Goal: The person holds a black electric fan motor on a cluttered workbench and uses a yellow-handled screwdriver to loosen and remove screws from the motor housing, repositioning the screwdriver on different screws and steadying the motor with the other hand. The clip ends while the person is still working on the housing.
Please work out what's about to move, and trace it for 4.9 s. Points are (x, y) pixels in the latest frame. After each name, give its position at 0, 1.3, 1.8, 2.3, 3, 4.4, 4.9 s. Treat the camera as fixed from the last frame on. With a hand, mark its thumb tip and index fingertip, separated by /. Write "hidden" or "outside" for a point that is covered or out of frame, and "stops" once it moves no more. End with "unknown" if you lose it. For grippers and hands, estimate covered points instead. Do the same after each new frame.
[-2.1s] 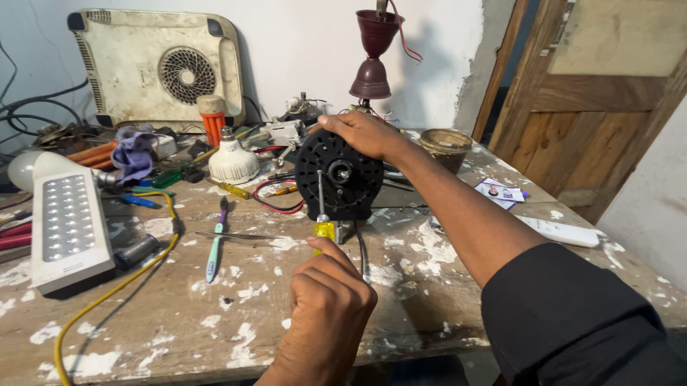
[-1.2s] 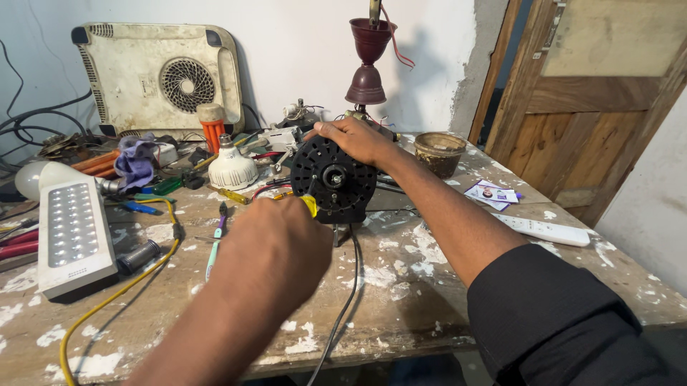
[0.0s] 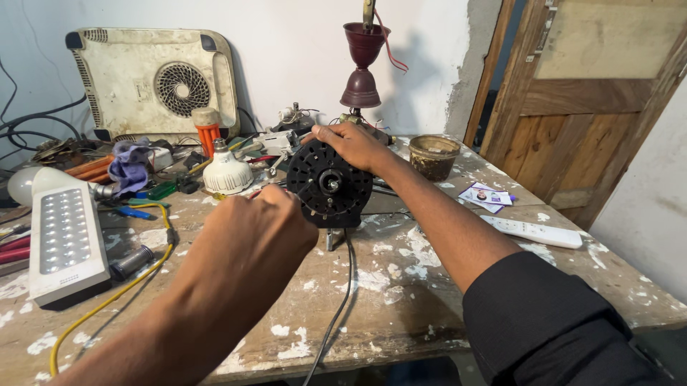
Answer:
yellow-handled screwdriver: (298, 194) hidden hidden hidden hidden (281, 191) (269, 183)
left hand: (256, 235)/(254, 239) (296, 207)/(282, 205) (317, 231)/(321, 230) (311, 196)/(298, 204) (298, 178)/(281, 146) (265, 220)/(269, 199) (262, 184)/(252, 186)

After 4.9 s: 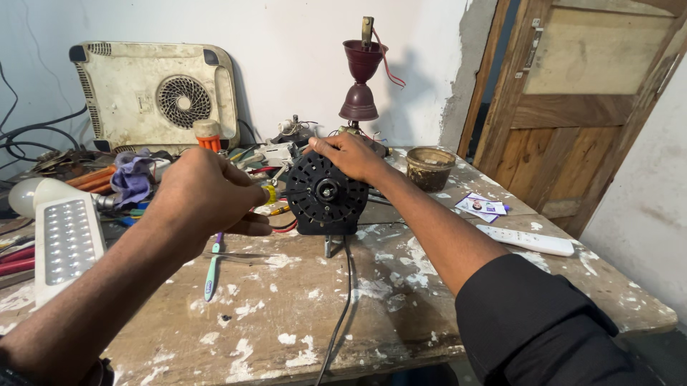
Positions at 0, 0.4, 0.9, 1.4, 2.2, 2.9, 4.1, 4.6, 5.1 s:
yellow-handled screwdriver: (272, 194) (269, 198) (274, 204) (278, 209) (284, 204) (281, 213) (287, 214) (283, 203) (279, 193)
left hand: (265, 195)/(255, 197) (266, 197)/(269, 188) (252, 214)/(266, 194) (253, 229)/(248, 233) (277, 226)/(277, 214) (264, 256)/(269, 244) (280, 256)/(273, 248) (313, 231)/(285, 237) (278, 187)/(247, 202)

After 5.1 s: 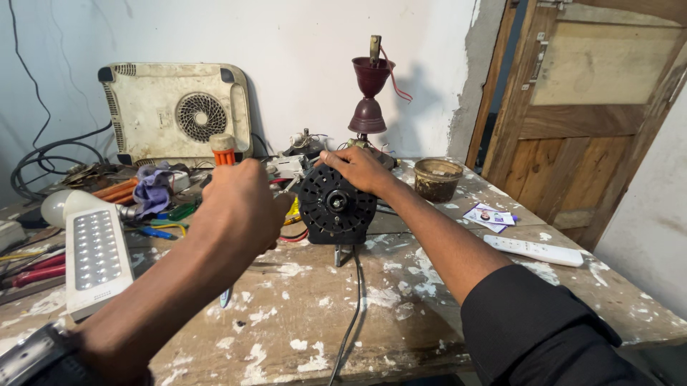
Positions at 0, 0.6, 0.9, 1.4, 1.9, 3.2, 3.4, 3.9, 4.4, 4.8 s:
yellow-handled screwdriver: (291, 204) (291, 208) (291, 211) (290, 215) (301, 218) (281, 211) (279, 216) (299, 214) (302, 230) (298, 230)
left hand: (290, 199)/(260, 212) (288, 233)/(289, 232) (291, 230)/(294, 239) (298, 234)/(295, 229) (296, 240)/(292, 236) (279, 222)/(263, 218) (272, 227)/(265, 206) (299, 237)/(297, 234) (285, 252)/(298, 244) (312, 236)/(313, 228)

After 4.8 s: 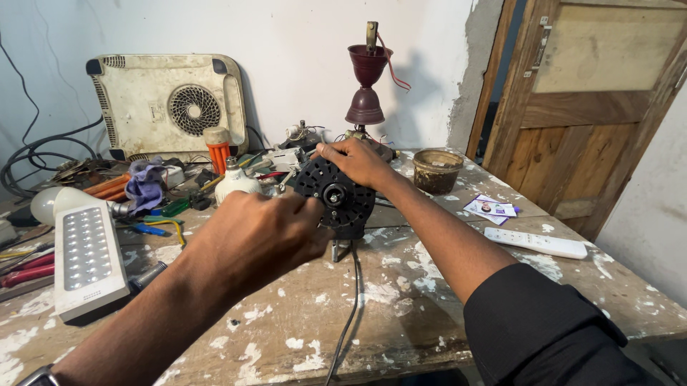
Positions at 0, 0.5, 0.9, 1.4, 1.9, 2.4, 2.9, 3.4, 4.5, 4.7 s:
yellow-handled screwdriver: (294, 225) (289, 225) (288, 221) (290, 220) (291, 221) (291, 220) (288, 217) (294, 206) (289, 211) (292, 214)
left hand: (309, 231)/(309, 223) (266, 263)/(283, 236) (269, 257)/(281, 231) (268, 258)/(284, 229) (269, 257)/(283, 229) (269, 257)/(281, 230) (274, 247)/(282, 223) (285, 239)/(286, 219) (294, 231)/(278, 231) (291, 243)/(289, 232)

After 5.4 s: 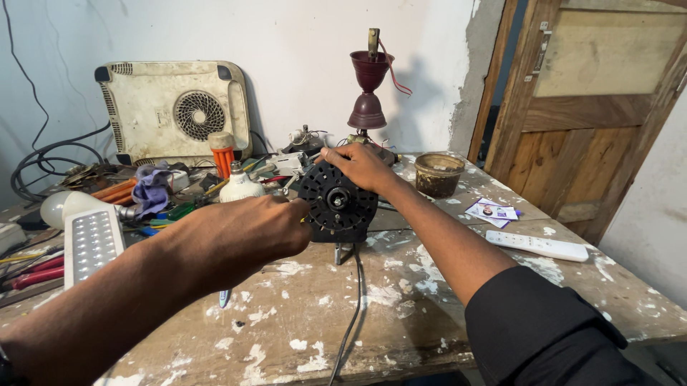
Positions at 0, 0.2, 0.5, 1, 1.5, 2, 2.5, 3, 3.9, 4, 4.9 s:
yellow-handled screwdriver: (304, 217) (301, 214) (297, 210) (291, 204) (285, 198) (272, 205) (294, 210) (298, 211) (292, 214) (301, 213) (297, 230)
left hand: (278, 247)/(285, 234) (282, 253)/(272, 246) (282, 221)/(281, 220) (292, 219)/(293, 216) (273, 197)/(267, 195) (281, 211)/(265, 202) (276, 232)/(273, 227) (276, 239)/(281, 227) (291, 225)/(285, 198) (287, 241)/(281, 215) (267, 283)/(286, 241)

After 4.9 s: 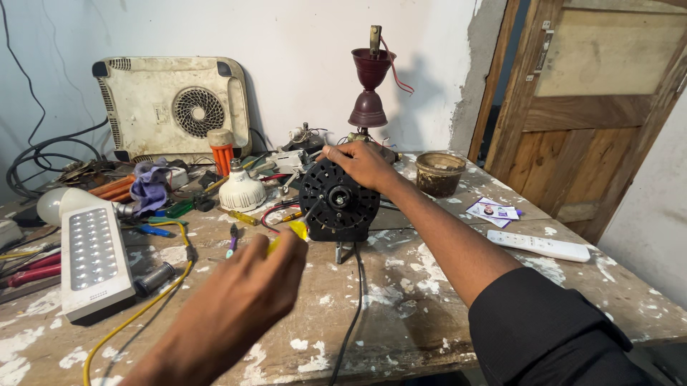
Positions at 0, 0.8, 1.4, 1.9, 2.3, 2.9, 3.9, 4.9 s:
yellow-handled screwdriver: (297, 228) (303, 216) (300, 220) (287, 207) (281, 209) (301, 209) (289, 208) (305, 229)
left hand: (267, 281)/(287, 239) (300, 229)/(285, 246) (292, 245)/(282, 226) (286, 212)/(262, 244) (281, 217)/(258, 203) (286, 230)/(302, 211) (286, 196)/(282, 206) (287, 214)/(304, 237)

